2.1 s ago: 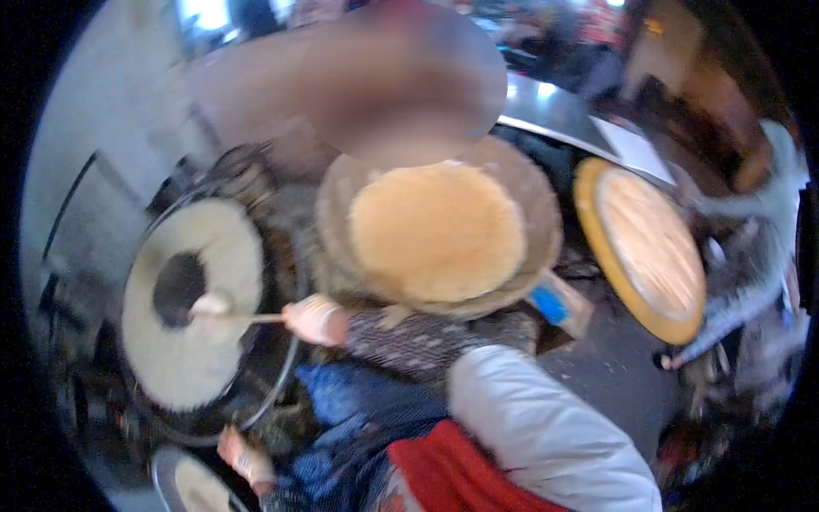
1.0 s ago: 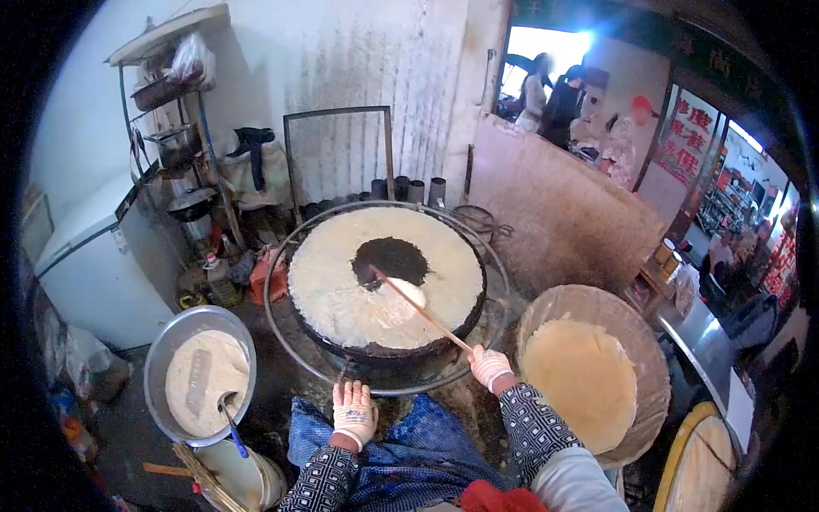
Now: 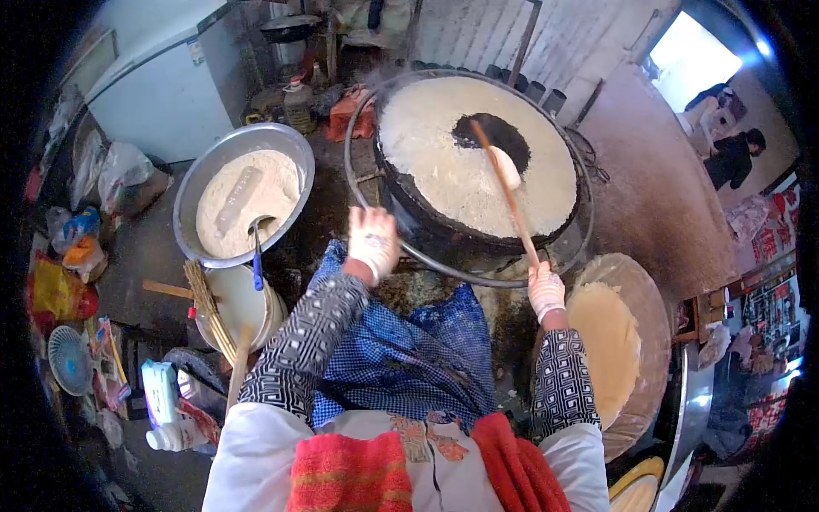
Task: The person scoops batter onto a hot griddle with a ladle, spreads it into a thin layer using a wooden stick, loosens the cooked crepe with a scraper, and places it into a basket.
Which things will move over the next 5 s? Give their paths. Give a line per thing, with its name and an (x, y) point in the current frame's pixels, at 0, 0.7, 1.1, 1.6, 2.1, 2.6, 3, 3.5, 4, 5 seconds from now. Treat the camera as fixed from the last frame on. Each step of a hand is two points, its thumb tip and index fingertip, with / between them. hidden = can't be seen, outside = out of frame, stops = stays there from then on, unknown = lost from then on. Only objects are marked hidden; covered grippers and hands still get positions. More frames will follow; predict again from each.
thin wooden spreading stick: (507, 195) (517, 196) (533, 207) (539, 227) (520, 211) (513, 190) (520, 194) (510, 207) (533, 203) (519, 201)
round rotating griddle with metal ring: (476, 164) (482, 168) (493, 171) (509, 178) (509, 175) (504, 170) stops
left hand: (393, 242)/(388, 220) (409, 267)/(405, 240) (387, 242)/(383, 218) (399, 251)/(400, 231) (400, 256)/(404, 229) (396, 266)/(397, 237) (377, 240)/(376, 212) (428, 283)/(426, 253) (396, 255)/(392, 230) (422, 274)/(418, 249)
right hand: (532, 269)/(541, 273) (539, 260)/(546, 264) (544, 270)/(549, 273) (544, 273)/(546, 273) (537, 265)/(537, 269) (537, 261)/(538, 267) (543, 265)/(549, 270) (546, 272)/(551, 276) (551, 267)/(557, 270) (551, 264)/(553, 271)

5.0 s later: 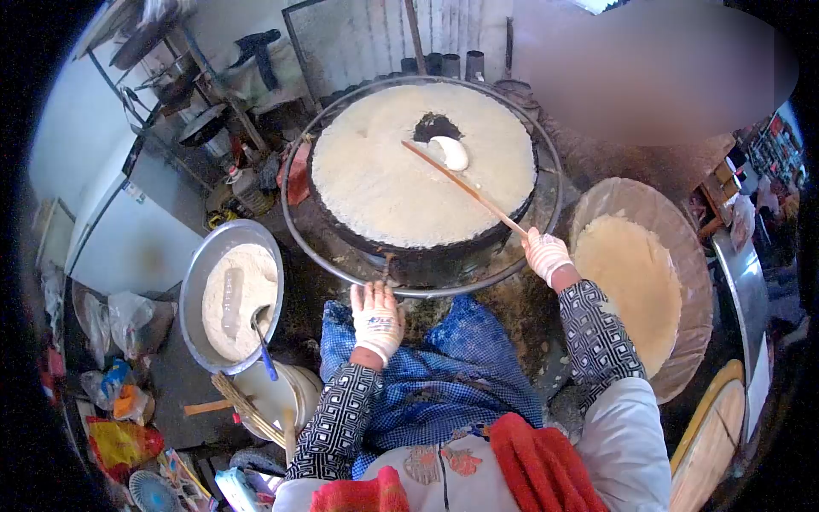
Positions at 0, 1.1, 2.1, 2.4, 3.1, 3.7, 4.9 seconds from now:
thin wooden spreading stick: (467, 188) (478, 185) (478, 200) (474, 179) (473, 236) (448, 213) (416, 206)
metal ladle with blue handle: (264, 343) (264, 343) (264, 343) (264, 343) (264, 343) (261, 334) (310, 205)
left hand: (400, 308)/(386, 287) (384, 307)/(372, 285) (400, 297)/(396, 284) (342, 275)/(341, 275) (338, 273)/(335, 271) (294, 350)/(278, 332) (315, 256)/(306, 239)
right hand: (529, 235)/(535, 240) (528, 235)/(535, 237) (544, 247)/(553, 245) (534, 217)/(544, 221) (484, 297)/(486, 284) (461, 263)/(461, 252) (426, 247)/(426, 238)

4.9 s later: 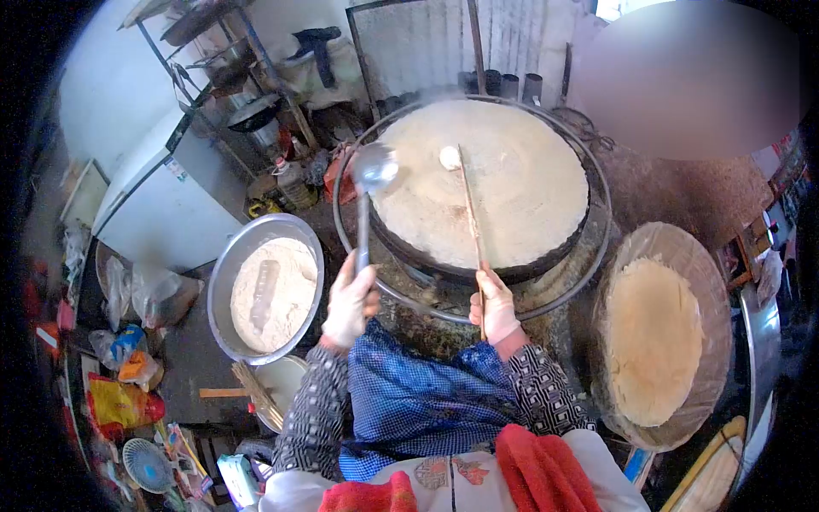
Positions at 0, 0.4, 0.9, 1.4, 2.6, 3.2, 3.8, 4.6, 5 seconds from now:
thin wooden spreading stick: (473, 233) (477, 273) (506, 248) (469, 245) (473, 232) (469, 242) (467, 210) (486, 244) (534, 214)
metal ladle with blue handle: (365, 215) (442, 188) (385, 223) (291, 324) (275, 337) stops
left hand: (370, 271)/(360, 251) (445, 239)/(431, 213) (386, 242)/(393, 245) (288, 348)/(292, 350) (469, 353)/(469, 322) (394, 286)/(385, 275) (380, 290)/(386, 274) (477, 334)/(469, 316) (480, 332)/(475, 317)
right hand: (479, 276)/(478, 266) (479, 328)/(479, 313) (516, 323)/(514, 306) (531, 312)/(524, 291) (506, 305)/(512, 284) (502, 311)/(490, 303) (489, 278)/(489, 262) (501, 319)/(502, 302) (552, 279)/(551, 256)

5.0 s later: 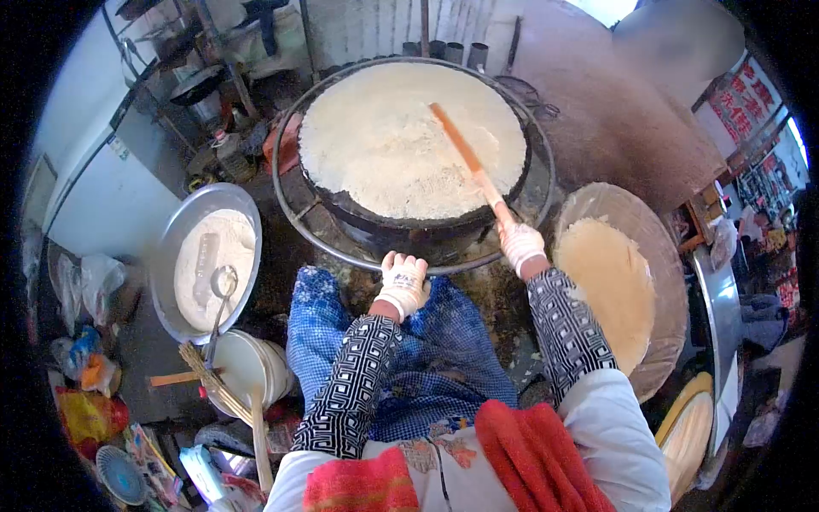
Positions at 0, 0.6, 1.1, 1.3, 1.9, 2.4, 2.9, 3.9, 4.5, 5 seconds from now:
thin wooden spreading stick: (476, 170) (443, 193) (514, 148) (449, 194) (254, 379) (266, 390) (266, 390) (266, 390) (266, 390) hidden
long broad wooden scraper: (260, 438) (260, 438) (260, 438) (260, 438) (260, 438) (270, 418) (478, 193) (553, 242) (381, 228) (483, 250)
left hand: (425, 285)/(419, 270) (312, 241)/(313, 236) (290, 211)/(290, 213) (331, 250)/(328, 251) (443, 379)/(439, 362) (409, 383)/(408, 374) (435, 322)/(434, 302) (550, 265)/(564, 212) (375, 236)/(359, 188) (478, 264)/(480, 212)
right hand: (498, 229)/(495, 206) (493, 248)/(482, 220) (526, 194)/(525, 181) (478, 264)/(474, 244) (234, 416)/(232, 394) (324, 449)/(343, 451) (522, 367)/(516, 348) (536, 359)/(546, 335) (427, 311)/(426, 285) (485, 357)/(491, 333)

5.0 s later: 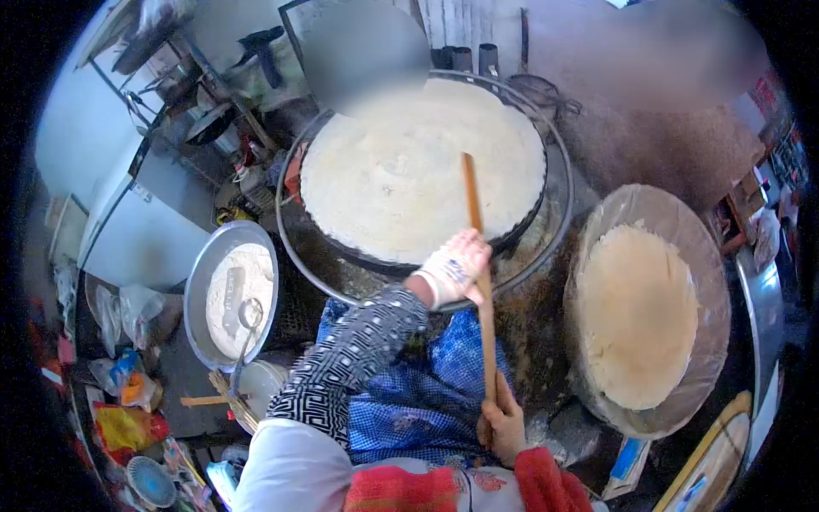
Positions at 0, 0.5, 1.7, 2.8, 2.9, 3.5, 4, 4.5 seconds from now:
long broad wooden scraper: (484, 288) (481, 265) (521, 286) (387, 278) (439, 266) (450, 232) (457, 272) (457, 225)
left hand: (478, 304)/(481, 244) (485, 299)/(481, 229) (516, 288)/(527, 241) (432, 345)/(424, 312) (455, 333)/(445, 287) (445, 233)/(435, 185) (454, 297)/(444, 230) (450, 221)/(446, 176)
right hand: (482, 404)/(494, 376) (488, 404)/(505, 376) (516, 400)/(529, 376) (456, 379)/(462, 351) (486, 391)/(498, 363) (484, 329)/(485, 305) (479, 405)/(495, 379) (471, 315)/(474, 296)

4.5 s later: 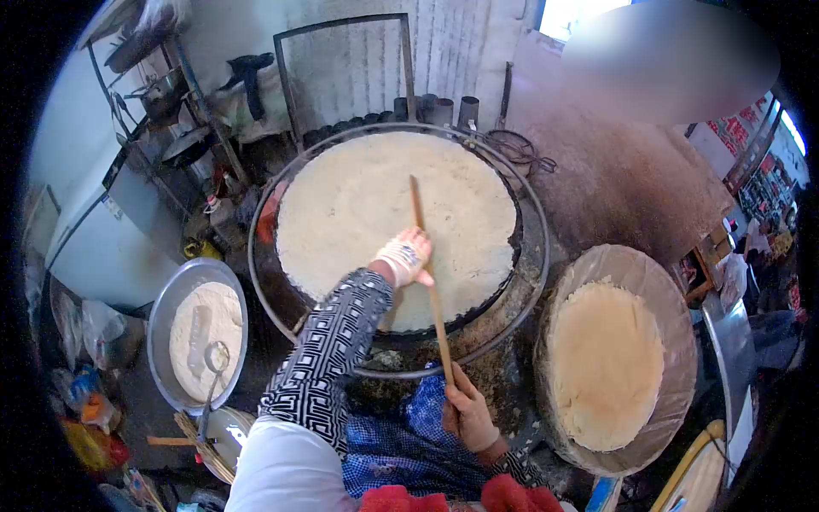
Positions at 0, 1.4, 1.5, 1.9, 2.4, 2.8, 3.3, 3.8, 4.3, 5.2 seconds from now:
long broad wooden scraper: (433, 292) (340, 328) (355, 342) (469, 302) (512, 337) (407, 323) (506, 349) (456, 342) (398, 283) (279, 450)
left hand: (427, 289)/(425, 243) (331, 321)/(316, 281) (305, 340)/(293, 311) (355, 376)/(342, 362) (504, 332)/(512, 288) (374, 274)/(382, 258) (310, 339)/(307, 324) (460, 372)/(458, 314) (391, 274)/(382, 240) (405, 447)/(408, 441)
right hand: (449, 386)/(451, 365) (401, 415)/(406, 383) (435, 428)/(436, 400) (492, 395)/(501, 372) (503, 440)/(511, 420) (435, 402)/(437, 383) (509, 440)/(518, 417) (485, 462)/(493, 440) (442, 370)/(439, 352) (391, 485)/(380, 463)

